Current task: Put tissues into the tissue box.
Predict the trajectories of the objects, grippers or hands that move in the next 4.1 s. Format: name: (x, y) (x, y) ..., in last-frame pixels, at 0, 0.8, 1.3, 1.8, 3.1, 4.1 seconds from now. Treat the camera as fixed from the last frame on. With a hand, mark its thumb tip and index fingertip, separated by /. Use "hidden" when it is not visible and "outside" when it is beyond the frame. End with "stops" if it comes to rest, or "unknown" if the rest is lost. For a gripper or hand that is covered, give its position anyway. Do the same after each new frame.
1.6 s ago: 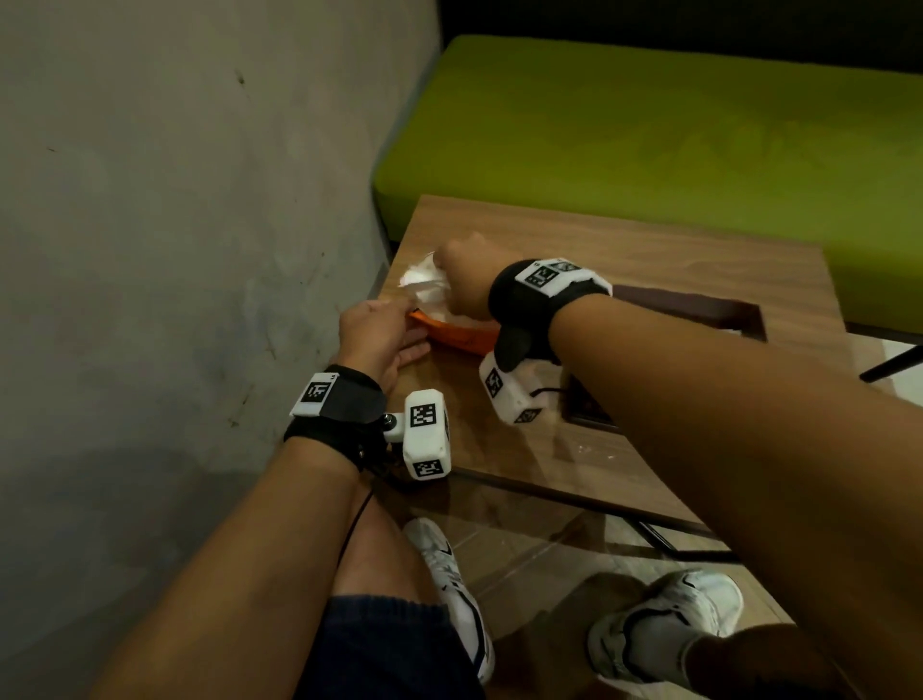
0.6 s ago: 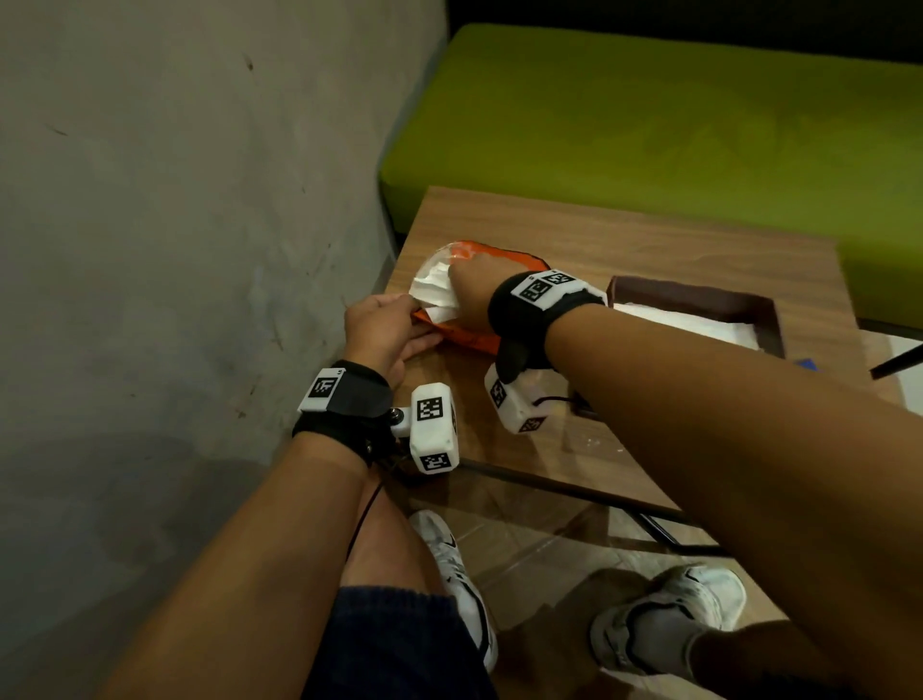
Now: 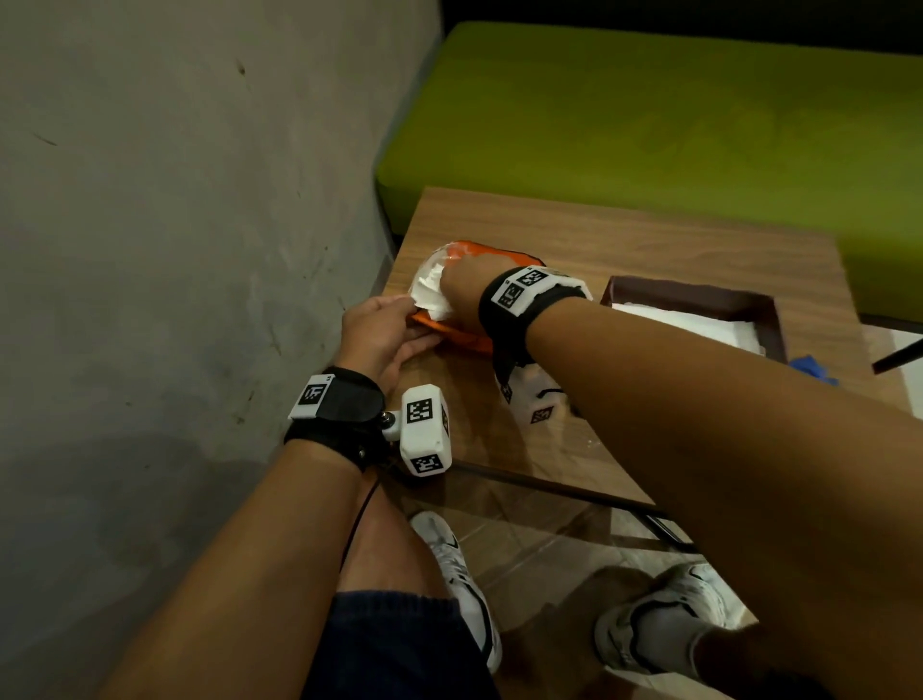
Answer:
stack of white tissues: (431, 286) (487, 203) (517, 175) (616, 267) (657, 291) (623, 287)
orange plastic tissue wrapper: (457, 312) (461, 308) (517, 309) stops
left hand: (414, 304)/(416, 303) (397, 303)/(398, 300) (429, 182)/(449, 202) (541, 183)/(649, 199) (616, 224)/(685, 253) (567, 211)/(660, 244)
right hand: (411, 302)/(437, 305) (484, 212)/(490, 186) (516, 182)/(519, 172) (627, 240)/(628, 245) (700, 268)/(739, 248) (656, 285)/(673, 299)

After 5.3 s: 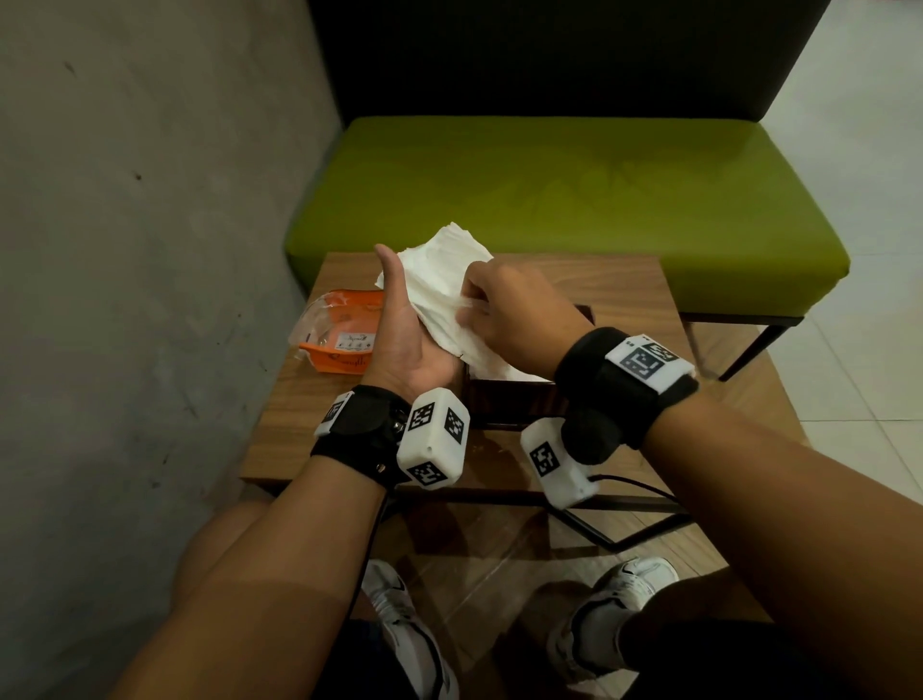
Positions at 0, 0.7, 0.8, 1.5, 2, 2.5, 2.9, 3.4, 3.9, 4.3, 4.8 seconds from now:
stack of white tissues: (447, 293) (455, 306) (442, 306) (461, 294) (442, 293) (444, 293) (454, 290) (450, 294) (467, 287) (434, 288) (445, 296)
left hand: (381, 247)/(476, 258) (379, 254)/(461, 261) (380, 252)/(474, 258) (394, 254)/(476, 259) (398, 264)/(461, 266) (371, 267)/(458, 260) (378, 272)/(453, 265) (393, 270)/(462, 267) (443, 291)/(462, 281) (409, 270)/(460, 267) (388, 266)/(458, 269)
right hand: (462, 311)/(473, 309) (488, 233)/(493, 247) (459, 284)/(463, 292) (492, 272)/(502, 276) (482, 314)/(476, 313) (465, 315)/(485, 323) (490, 279)/(495, 294) (465, 286)/(487, 302) (498, 243)/(503, 251) (461, 322)/(466, 315) (470, 307)/(477, 304)

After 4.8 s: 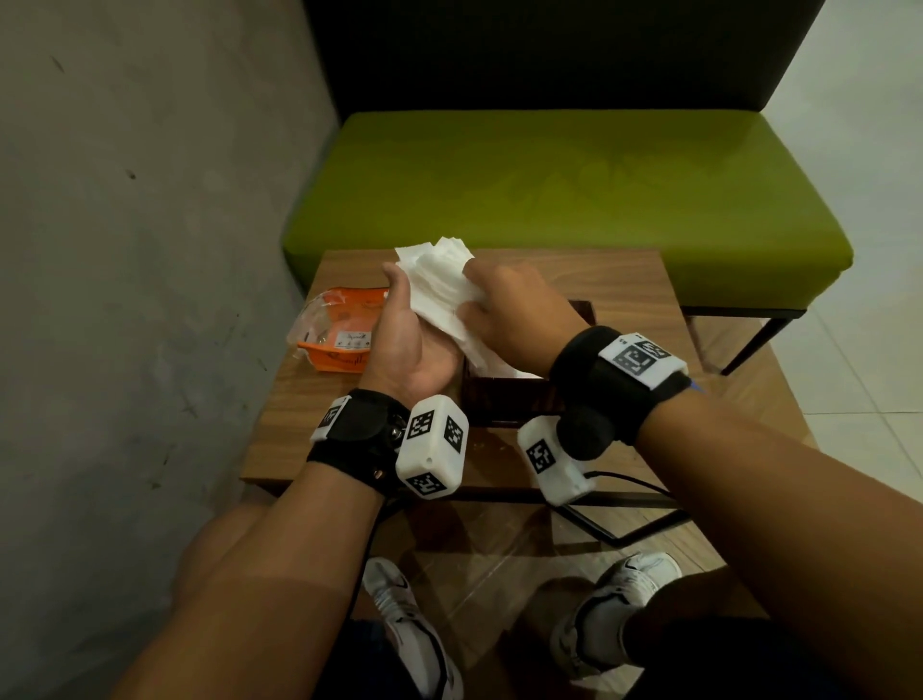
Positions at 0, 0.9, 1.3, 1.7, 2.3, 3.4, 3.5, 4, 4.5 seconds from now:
stack of white tissues: (444, 293) (455, 291) (430, 284) (448, 305) (455, 291) (474, 286) (483, 287) (460, 276) (480, 293)
left hand: (386, 264)/(457, 265) (417, 277)/(449, 269) (421, 268)/(454, 264) (415, 265)/(465, 267) (395, 272)/(448, 268) (446, 299)/(458, 289) (440, 302)/(448, 295) (415, 239)/(481, 256) (466, 271)/(470, 266)
right hand: (469, 304)/(476, 301) (502, 259)/(509, 265) (457, 308)/(456, 303) (457, 295)/(488, 315) (479, 232)/(488, 248) (498, 250)/(491, 242) (527, 224)/(522, 217) (445, 312)/(454, 312) (512, 258)/(514, 269)

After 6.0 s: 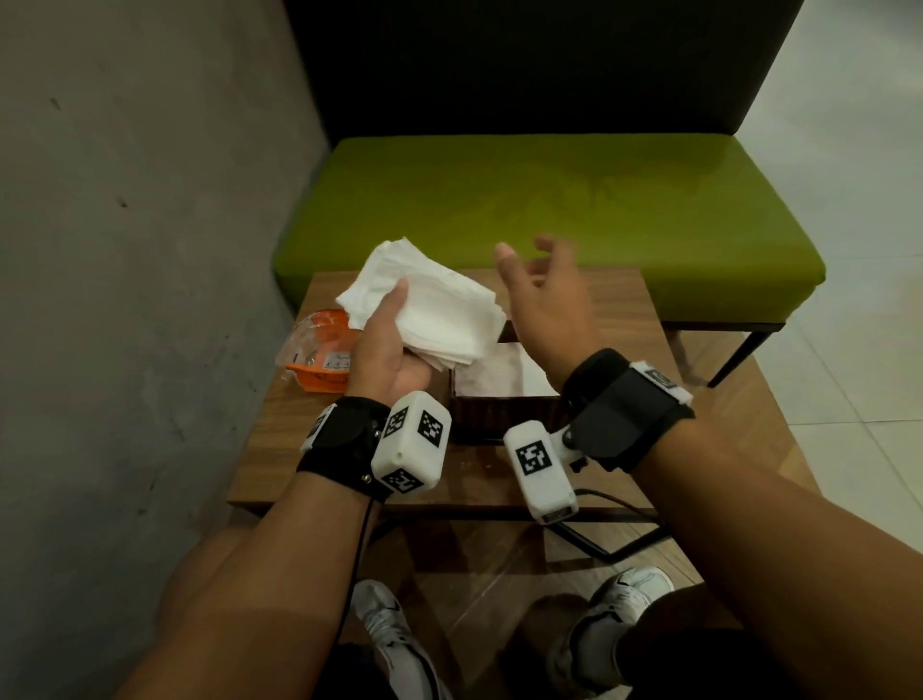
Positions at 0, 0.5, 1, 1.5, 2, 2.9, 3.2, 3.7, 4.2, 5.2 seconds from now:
stack of white tissues: (424, 305) (448, 295) (492, 310) (491, 360) (491, 300) (507, 346) (507, 351) (499, 306) (511, 320) (510, 360)
left hand: (417, 283)/(427, 281) (437, 273)/(459, 281) (473, 308)/(469, 294) (478, 303)/(458, 283) (490, 286)/(499, 283) (480, 318)/(479, 304) (483, 321)/(499, 317) (471, 294)/(472, 280) (476, 316)/(460, 294) (471, 357)/(455, 337)
right hand: (498, 242)/(529, 241) (484, 293)/(472, 295) (517, 273)/(520, 275) (504, 333)/(494, 312) (512, 262)/(497, 267) (517, 335)/(510, 332) (516, 343)/(502, 326) (527, 273)/(519, 287) (552, 312)/(559, 307) (567, 348)/(558, 325)

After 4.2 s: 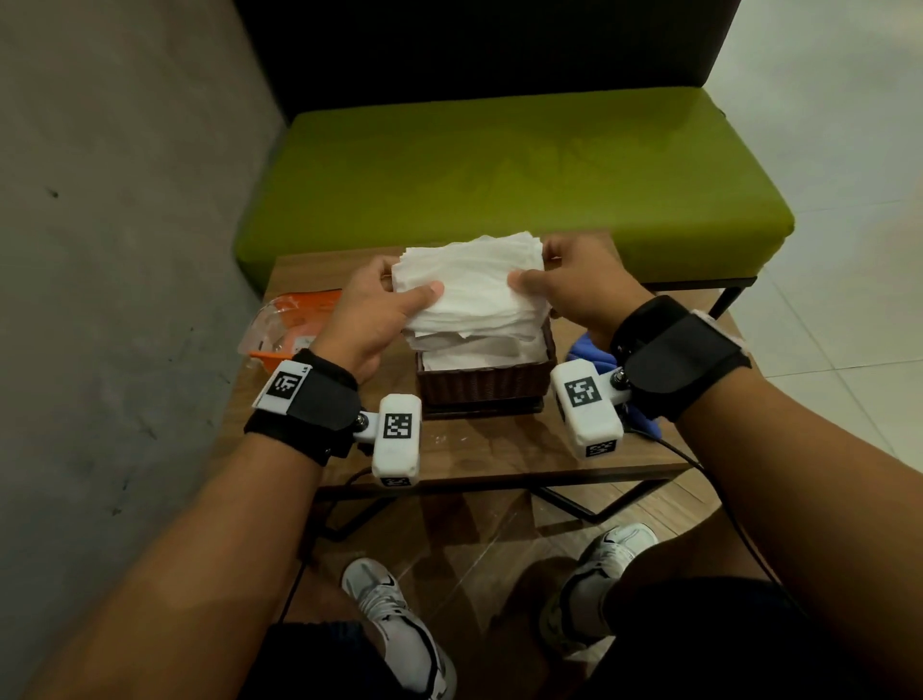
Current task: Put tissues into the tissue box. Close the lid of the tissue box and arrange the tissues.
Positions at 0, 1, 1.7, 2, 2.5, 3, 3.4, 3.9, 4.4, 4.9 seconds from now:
stack of white tissues: (473, 290) (475, 332) (476, 340) (476, 335) (472, 304) (466, 269) (470, 271) (470, 271) hidden hidden
brown woven tissue box: (485, 367) (485, 367) (485, 367) (476, 354) (470, 316) (466, 271) (473, 286) stops
flat brown tissue box lid: (483, 411) (483, 411) (483, 411) (483, 411) (483, 411) (483, 411) (483, 411) (474, 369) (468, 255) (474, 248)
left hand: (438, 288)/(421, 267) (437, 331)/(419, 312) (452, 354)/(444, 321) (447, 343)/(441, 309) (419, 305)/(426, 290) (416, 277)/(429, 275) (422, 307)/(418, 315) (417, 352)/(419, 345) (400, 257)/(394, 262) (427, 260)/(419, 255)
right hand: (514, 279)/(522, 274) (533, 315)/(523, 292) (523, 344)/(523, 318) (522, 340)/(521, 312) (535, 302)/(537, 277) (516, 273)/(512, 269) (529, 321)/(540, 335) (542, 363)/(538, 364) (543, 247)/(533, 247) (528, 250)/(533, 243)

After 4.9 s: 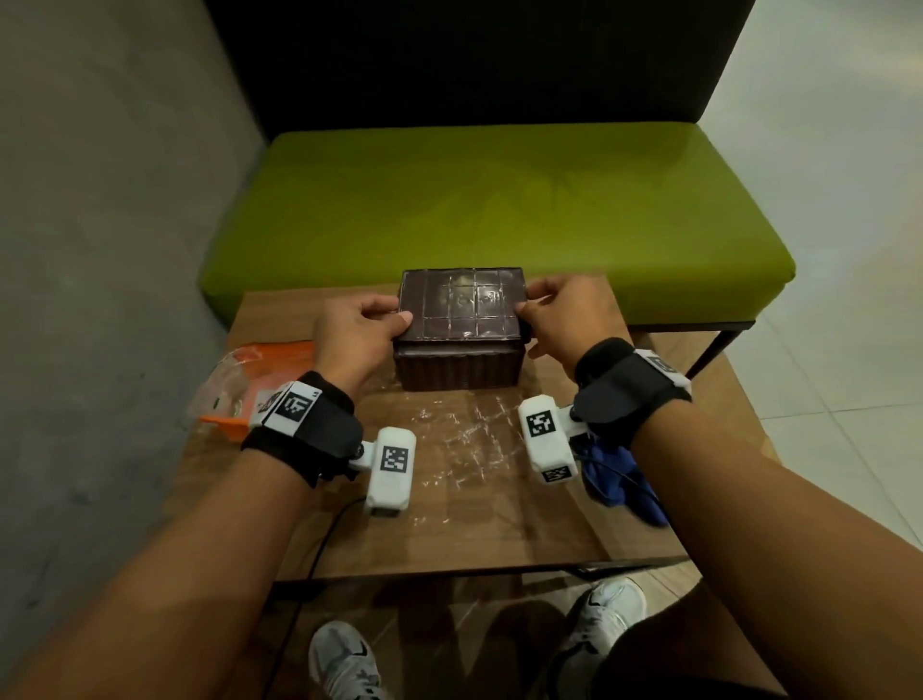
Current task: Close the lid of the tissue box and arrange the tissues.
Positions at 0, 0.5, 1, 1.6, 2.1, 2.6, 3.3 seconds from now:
brown woven tissue box: (460, 352) (460, 352) (457, 319) (457, 341) (457, 388) (451, 395) (451, 399)
flat brown tissue box lid: (461, 306) (456, 320) (457, 306) (462, 380) hidden hidden hidden
left hand: (408, 312)/(400, 305) (403, 332)/(393, 325) (391, 325)/(407, 315) (399, 365)/(384, 357) (400, 422)/(392, 374) (404, 410)/(382, 385) (435, 350)/(430, 349)
right hand: (522, 305)/(527, 296) (508, 320)/(515, 313) (529, 317)/(513, 315) (549, 373)/(531, 354) (539, 358)/(516, 367) (519, 385)/(514, 379) (459, 362)/(458, 349)

